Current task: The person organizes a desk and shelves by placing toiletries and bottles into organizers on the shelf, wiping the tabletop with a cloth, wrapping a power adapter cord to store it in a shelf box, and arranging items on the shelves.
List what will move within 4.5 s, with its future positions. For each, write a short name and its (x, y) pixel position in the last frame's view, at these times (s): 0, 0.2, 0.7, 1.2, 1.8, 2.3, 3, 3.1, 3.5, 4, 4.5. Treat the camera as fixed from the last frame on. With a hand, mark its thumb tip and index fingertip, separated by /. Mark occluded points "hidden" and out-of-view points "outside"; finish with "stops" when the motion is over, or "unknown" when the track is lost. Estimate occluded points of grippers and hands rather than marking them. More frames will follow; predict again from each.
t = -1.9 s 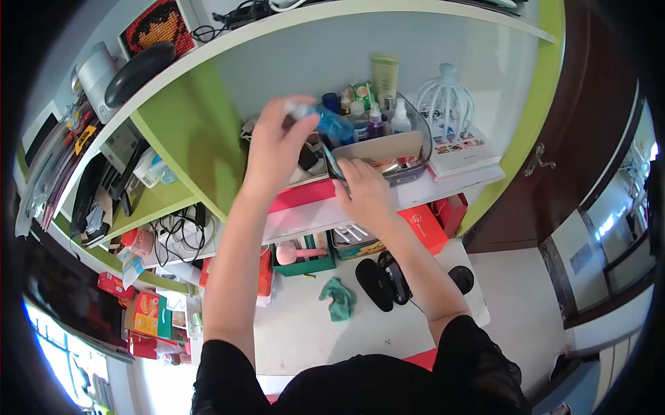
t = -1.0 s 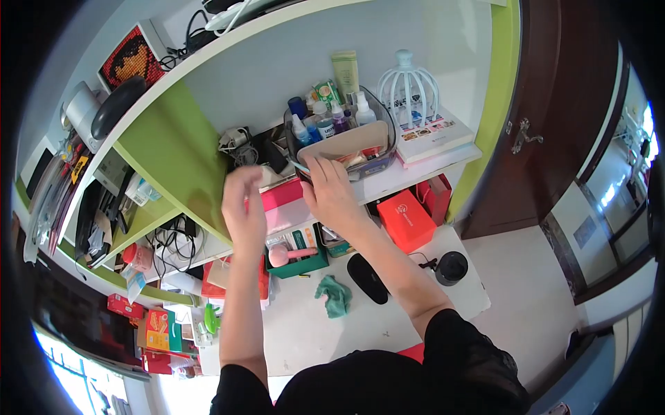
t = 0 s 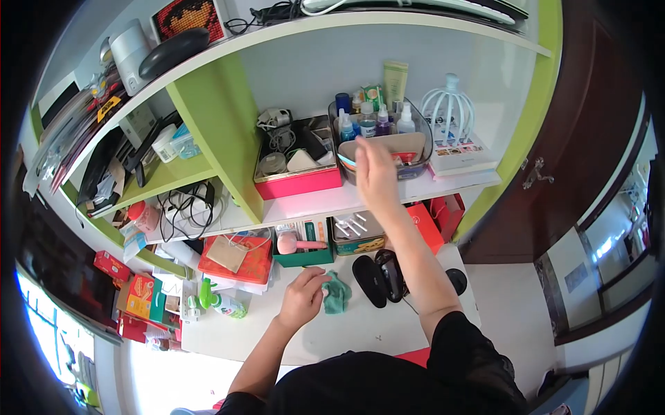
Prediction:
small blue spray bottle: (346, 128) (344, 125) (308, 289) (307, 328) (303, 272) (330, 122) (346, 124) (348, 125) (347, 122) (350, 129) hidden
green and pink cleaning cloth: (335, 294) (335, 294) (335, 294) (301, 302) (314, 279) (412, 203) (371, 85) (362, 105) (397, 94) (477, 177) (357, 308)
left hand: (319, 288)/(327, 279) (320, 288)/(329, 277) (298, 288)/(288, 272) (298, 304)/(306, 308) (289, 266)/(303, 265) (330, 119)/(328, 108) (350, 128)/(343, 108) (352, 131)/(346, 109) (355, 127)/(343, 101) (350, 241)/(361, 223) (315, 322)/(319, 308)
right hand: (359, 154)/(361, 140) (348, 119)/(353, 108) (304, 276)/(298, 266) (302, 302)/(304, 295) (313, 289)/(315, 273) (419, 203)/(407, 183) (379, 89)/(383, 78) (368, 103)/(371, 93) (408, 91)/(411, 83) (468, 185)/(474, 176) (357, 320)/(354, 312)

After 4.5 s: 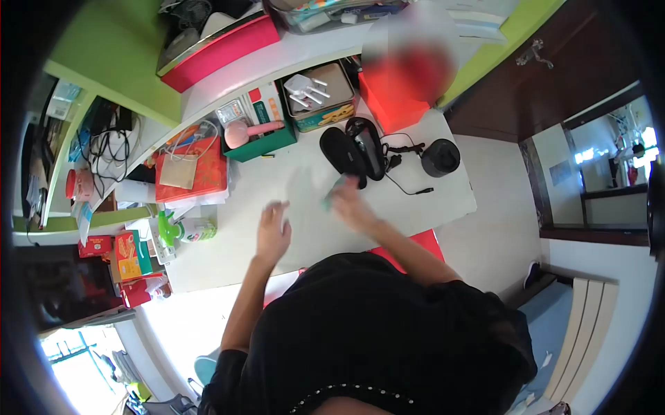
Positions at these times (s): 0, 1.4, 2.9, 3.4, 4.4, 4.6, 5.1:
green and pink cleaning cloth: (334, 194) (431, 173) (277, 219) stops
small gold tube: (268, 156) (268, 156) (268, 156) (268, 156) (269, 175) (269, 179) (390, 32)
round black device with cable: (441, 158) (429, 152) hidden hidden hidden (430, 148) (430, 148)
left hand: (286, 224)/(287, 206) (333, 172)/(327, 162) (252, 260)/(244, 244) stops
right hand: (335, 210)/(330, 200) (434, 166)/(443, 151) (321, 72)/(328, 55) (318, 92)/(325, 72) (272, 162)/(273, 159) (271, 184)/(274, 180) (403, 43)/(405, 32)

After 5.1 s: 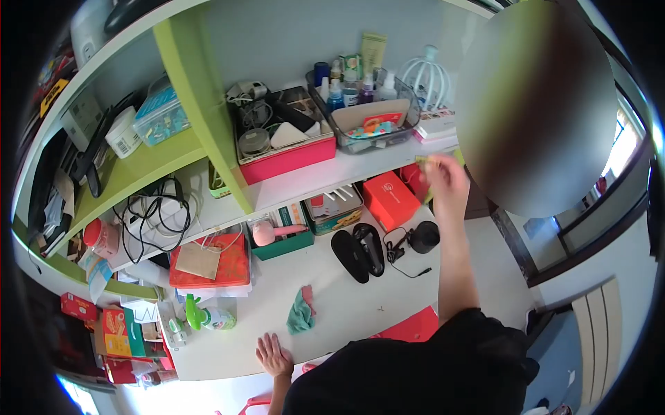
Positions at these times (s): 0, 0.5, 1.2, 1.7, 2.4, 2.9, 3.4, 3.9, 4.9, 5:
green and pink cleaning cloth: (301, 310) (301, 310) (235, 356) (207, 333) (180, 361) (169, 341) (187, 356) (211, 344) (271, 333) (292, 329)
small black and white patterned packet: hidden hidden (188, 313) (188, 313) (187, 312) (188, 312) (206, 334) (269, 321) (316, 260) (316, 260)
small gold tube: (421, 159) (409, 123) hidden hidden hidden hidden hidden hidden hidden hidden
left hand: (283, 351)/(273, 336) (282, 349)/(273, 334) (252, 366)/(247, 357) (224, 342)/(218, 330) (187, 367)/(184, 363) (175, 353)/(169, 345) (194, 365)/(189, 359) (216, 358)/(211, 351) (272, 343)/(270, 331) (290, 331)/(287, 319)
right hand: (429, 166)/(429, 158) (414, 117)/(410, 111) (355, 301)/(351, 301) (286, 344)/(283, 344) (201, 326)/(192, 314) (196, 324)/(186, 313) (217, 359)/(205, 342) (270, 337)/(264, 324) (321, 334)/(311, 322) (330, 329)/(323, 316)

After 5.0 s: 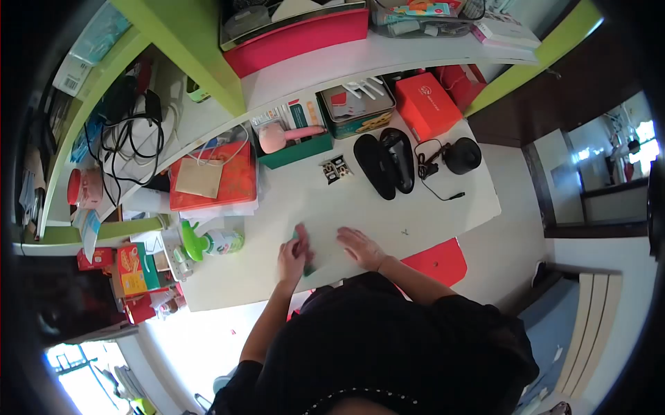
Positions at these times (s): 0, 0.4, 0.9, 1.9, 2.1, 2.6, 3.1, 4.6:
green and pink cleaning cloth: (303, 250) (347, 234) (389, 240) (276, 367) (254, 332) (225, 273) stops
black power adapter with cord: (152, 105) (152, 105) (152, 105) (152, 105) (152, 105) (142, 86) (141, 111) (119, 239)
left hand: (301, 252)/(298, 239) (328, 253)/(323, 237) (306, 336)/(300, 326) (271, 369)/(274, 364) (252, 335)/(249, 327) (165, 274)/(156, 259) (108, 207)/(119, 194) (96, 279)/(89, 234)
right hand: (346, 252)/(339, 237) (356, 243)/(346, 233) (390, 254)/(385, 245) (144, 257)/(130, 243) (109, 154)/(107, 93) (112, 122)/(111, 87) (121, 153)/(113, 124) (132, 162)/(125, 107)

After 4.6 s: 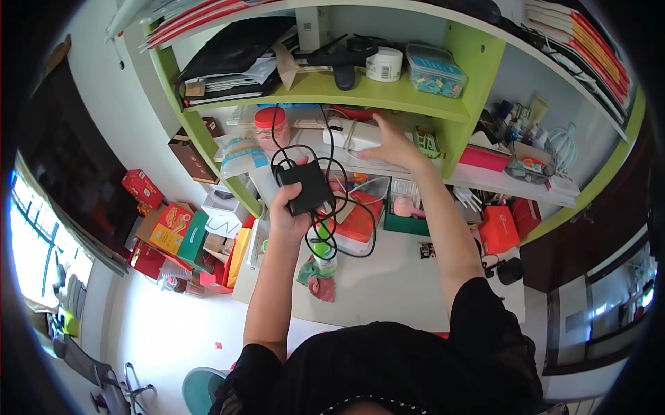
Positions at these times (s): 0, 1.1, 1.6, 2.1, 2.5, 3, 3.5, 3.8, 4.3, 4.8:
black power adapter with cord: (306, 187) (326, 189) (321, 185) (319, 214) (293, 260) (334, 277) (356, 284) (350, 277) (371, 237) (405, 313)
white power bank with cable: (353, 135) (408, 272) (400, 267) stops
left hand: (297, 188)/(307, 158) (303, 177)/(328, 169) (303, 172)/(320, 164) (305, 216)/(315, 179) (279, 265)/(291, 226) (325, 280)/(328, 251) (353, 285)/(356, 257) (345, 277)/(353, 249) (346, 227)/(359, 213) (382, 298)/(400, 275)
right hand: (362, 152)/(374, 117) (403, 287)/(421, 275) (395, 307)/(406, 297) (392, 322)/(399, 317) (446, 256)/(447, 257) (411, 239)/(411, 222) (367, 269)/(361, 216) (374, 260)/(358, 237) (429, 222)/(419, 221) (496, 217)/(483, 210)

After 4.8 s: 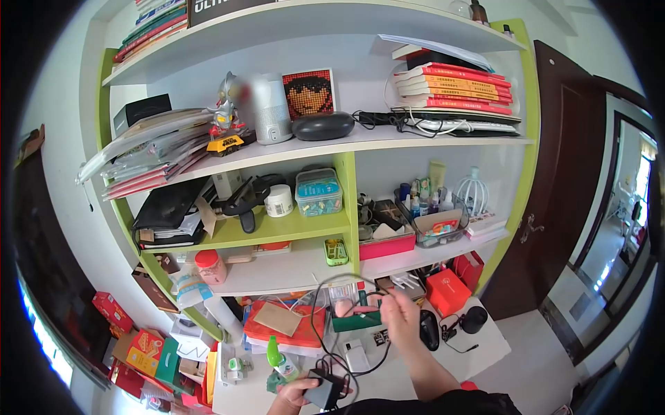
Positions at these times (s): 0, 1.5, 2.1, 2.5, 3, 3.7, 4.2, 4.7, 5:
black power adapter with cord: (324, 389) outside outside outside outside outside hidden outside outside
left hand: (317, 384)/(335, 365) outside outside outside outside outside outside unknown
right hand: (386, 298)/(375, 296) outside outside outside outside unknown

